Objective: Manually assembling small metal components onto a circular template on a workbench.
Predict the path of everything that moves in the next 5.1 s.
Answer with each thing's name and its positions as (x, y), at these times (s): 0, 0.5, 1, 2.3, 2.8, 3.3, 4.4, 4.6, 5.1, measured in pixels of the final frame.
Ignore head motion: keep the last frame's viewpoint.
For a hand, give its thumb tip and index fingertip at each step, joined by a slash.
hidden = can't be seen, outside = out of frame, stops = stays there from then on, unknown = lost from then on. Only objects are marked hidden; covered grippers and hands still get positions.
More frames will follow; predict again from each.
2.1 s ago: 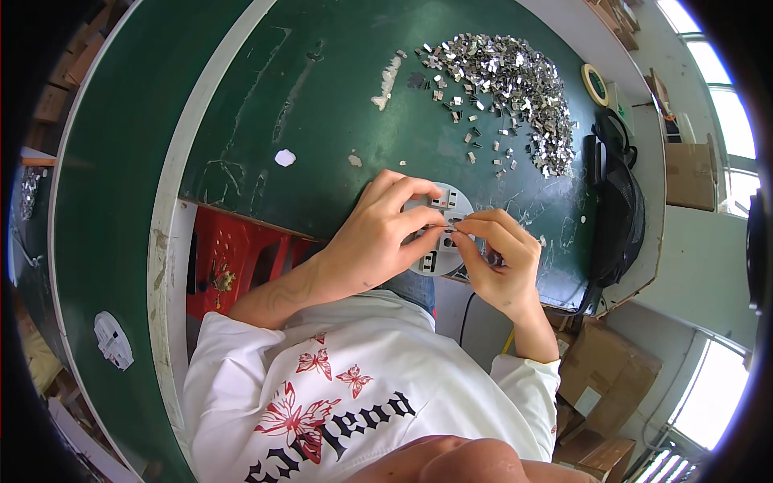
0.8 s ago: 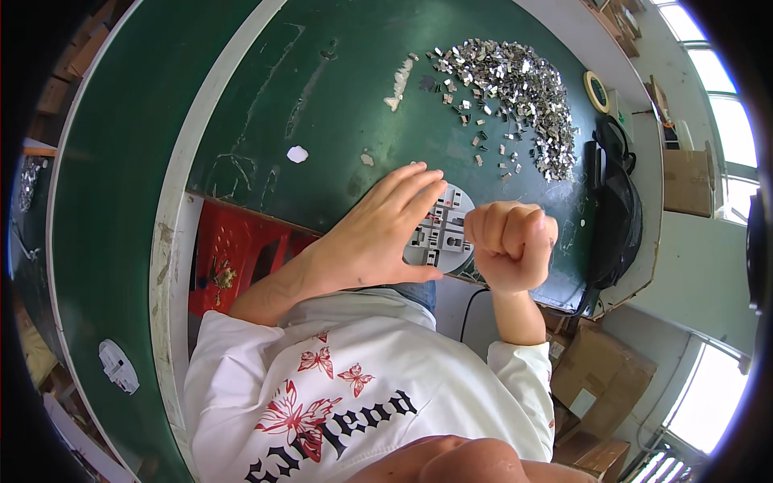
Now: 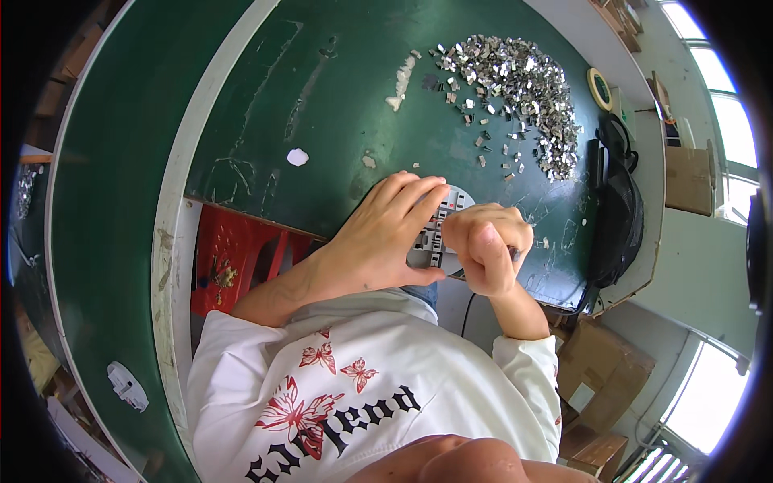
round grey plastic socket plate: (438, 231) (406, 188) (106, 320) stops
round grey plastic socket plate: hidden hidden outside outside (469, 199) (445, 224) stops
small dark-handled screwdriver: (507, 251) (565, 223) (572, 205) (515, 168) (561, 185) (541, 216) (504, 216) stops
small metal clip: hidden hidden hidden hidden (511, 169) (487, 203) (458, 213) stops
left hand: (434, 272)/(445, 187) (394, 224)/(387, 116) (238, 24)/(194, 9) outside (401, 213)/(430, 223) (431, 209)/(442, 200) (441, 220)/(449, 212) stops
right hand: (482, 226)/(489, 257) (591, 208)/(569, 246) (545, 174)/(545, 213) (498, 157)/(501, 151) (523, 168)/(523, 162) (497, 207)/(494, 201) (474, 215)/(470, 208) stops

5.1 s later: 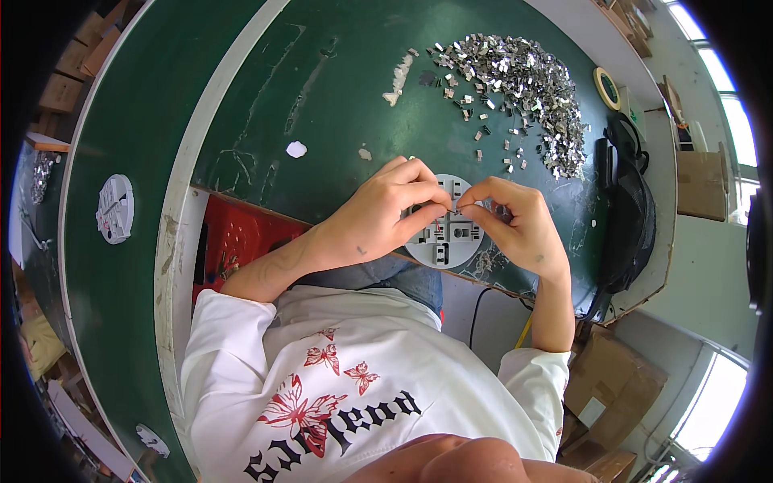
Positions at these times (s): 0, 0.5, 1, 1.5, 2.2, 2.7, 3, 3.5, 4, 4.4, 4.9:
small dark-handled screwdriver: (502, 213) (504, 213) (485, 227) (461, 240) (519, 208) (510, 199) (505, 191) (530, 158) (518, 186) (514, 240) (491, 255)
small metal clip: hidden hidden hidden hidden hidden hidden hidden hidden (488, 166) (461, 212) (451, 217)
left hand: (439, 213)/(446, 207) (439, 214)/(446, 208) (433, 216)/(439, 206) (425, 215)/(434, 204) (435, 268)/(441, 177) (432, 268)/(440, 177) (434, 265)/(439, 175) (432, 264)/(436, 173) (435, 258)/(443, 185) (436, 222)/(440, 213) (440, 219)/(440, 213)
right hand: (469, 212)/(467, 205) (470, 211)/(469, 205) (470, 218)/(463, 206) (473, 230)/(453, 207) (523, 173)/(519, 226) (507, 163)/(508, 222) (485, 160)/(498, 217) (506, 142)/(505, 153) (493, 177)/(489, 166) (471, 222)/(470, 208) (460, 224)/(460, 223)

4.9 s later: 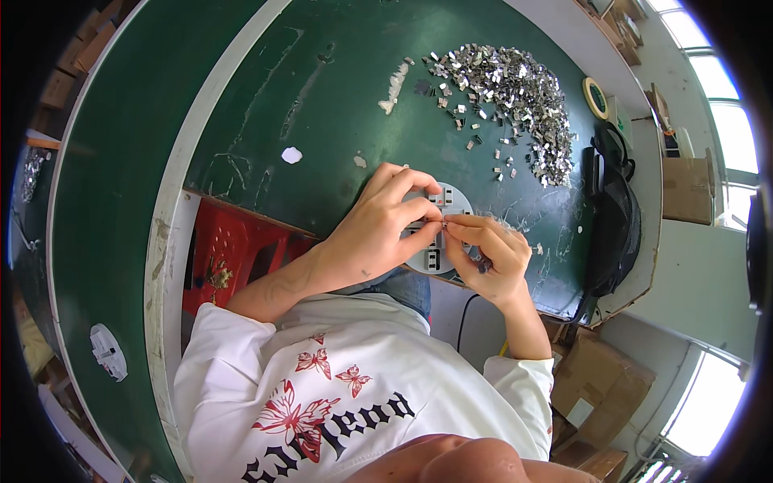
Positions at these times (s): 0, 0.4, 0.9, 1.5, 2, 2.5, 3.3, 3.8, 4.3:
round grey plastic socket plate: (434, 229) (432, 227) (431, 228) (431, 229) (430, 230) (430, 232) (432, 226) (211, 16) (119, 161)
small dark-handled screwdriver: (482, 261) (480, 246) (455, 234) (493, 226) (495, 236) (502, 232) (504, 203) (559, 206) (548, 216)
left hand: (432, 226)/(432, 219) (421, 227)/(423, 219) (415, 225)/(416, 217) (430, 266)/(438, 181) (427, 268)/(434, 182) (428, 268)/(433, 180) (424, 268)/(435, 178) (246, 55)/(189, 31) outside
right hand: (451, 231)/(452, 229) (452, 227)/(451, 221) (447, 225)/(442, 220) (524, 204)/(506, 251) (484, 215)/(481, 252) (497, 203)/(495, 241) (494, 169)/(480, 211) (579, 176)/(559, 210) (527, 180)/(528, 214)

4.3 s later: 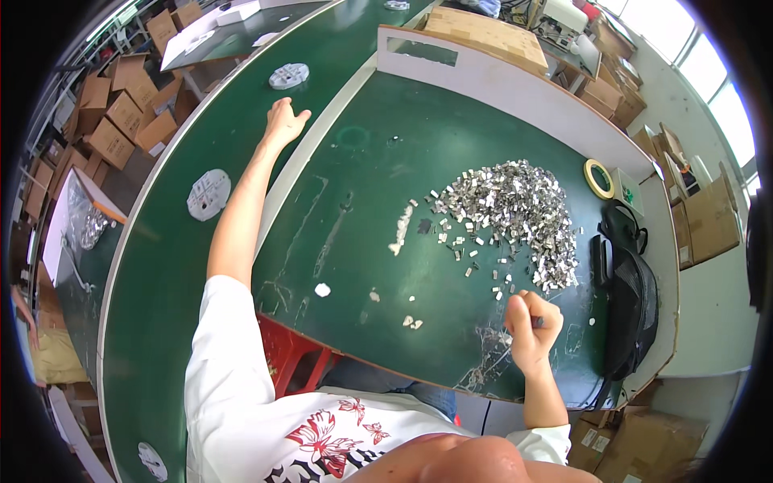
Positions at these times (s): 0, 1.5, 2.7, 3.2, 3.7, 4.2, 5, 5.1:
round grey plastic socket plate: (289, 76) (441, 248) (433, 352) stops
small dark-handled screwdriver: (535, 322) (491, 281) (485, 334) (497, 343) (494, 338) (486, 348) (450, 358) (452, 356)
small metal clip: hidden hidden (451, 331) (449, 335) (451, 332) (446, 337) (435, 341) (436, 340)
left hand: (310, 112)/(288, 99) (411, 226)/(434, 218) (434, 344)/(439, 337) (438, 338)/(438, 330) (438, 342)/(440, 336) (431, 343)/(434, 337) (426, 342)/(429, 335) (425, 345)/(429, 334)
right hand: (513, 295)/(518, 324) (487, 280)/(481, 264) (461, 330)/(462, 323) (458, 344)/(455, 338) (461, 336)/(459, 332) (458, 342)/(459, 337) (452, 356)/(446, 343) (451, 348)/(449, 345)

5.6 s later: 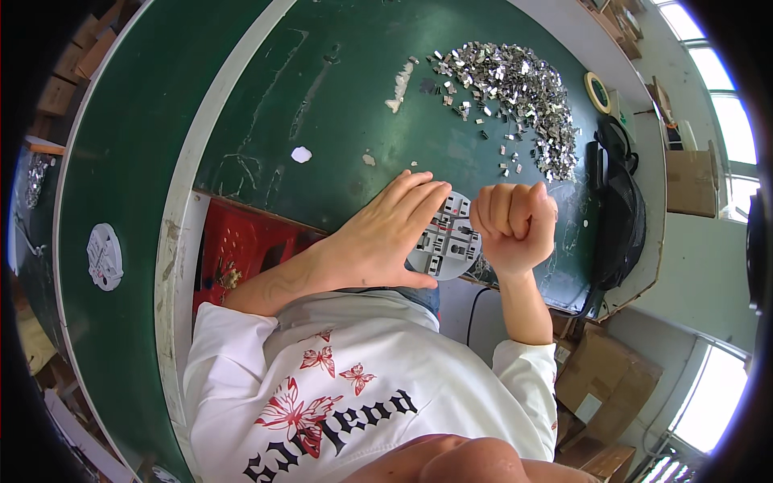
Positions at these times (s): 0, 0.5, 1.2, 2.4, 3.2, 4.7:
round grey plastic socket plate: (442, 235) (440, 236) (441, 224) (442, 226) (441, 227) (371, 144)
small dark-handled screwdriver: (511, 217) (511, 212) (520, 170) (485, 251) (447, 220) (554, 190)
small metal clip: hidden hidden (484, 154) (456, 221) (437, 215) hidden
left hand: (433, 279)/(450, 186) (432, 275)/(447, 185) (442, 256)/(448, 188) (439, 227)/(444, 216) (428, 223)/(427, 213) (375, 192)/(349, 83)
right hand: (542, 184)/(523, 235) (507, 185)/(503, 229) (490, 164)/(488, 154) (470, 232)/(469, 222) (454, 217)/(455, 213) (576, 160)/(563, 200)

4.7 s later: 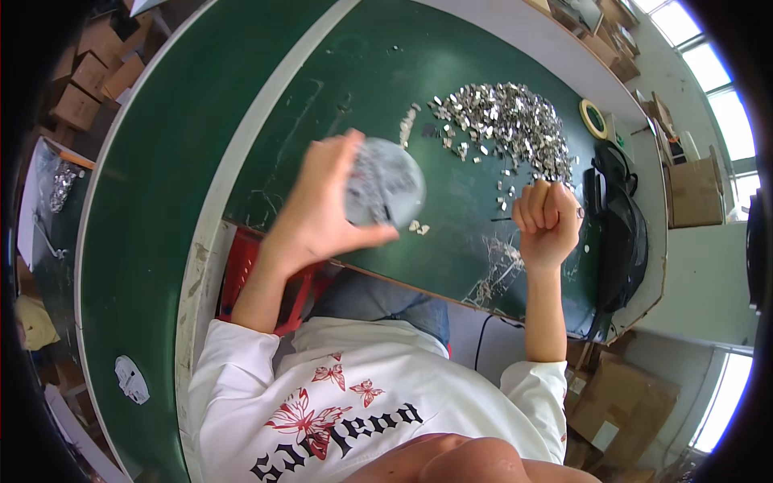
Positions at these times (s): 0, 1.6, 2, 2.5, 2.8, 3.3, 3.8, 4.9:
round grey plastic socket plate: (379, 186) (160, 154) stops
round grey plastic socket plate: hidden outside (430, 9) (438, 250) stops
small dark-handled screwdriver: (543, 216) (544, 197) (480, 173) (536, 235) (526, 241) (492, 272) (466, 299) (497, 232)
small metal clip: hidden hidden hidden (500, 215) (482, 233) (456, 247) (453, 249) (454, 232)
left hand: (382, 229)/(355, 131) outside (392, 11)/(404, 7) (384, 266)/(401, 265) (423, 247)/(423, 235) (436, 239)/(424, 226) (435, 238)/(431, 229) (441, 243)/(445, 235)
right hand: (561, 186)/(553, 225) (520, 180)/(524, 202) (478, 171)/(474, 163) (506, 227)/(504, 214) (486, 241)/(490, 231) (464, 259)/(465, 251) (460, 275)/(462, 264) (467, 237)/(465, 233)

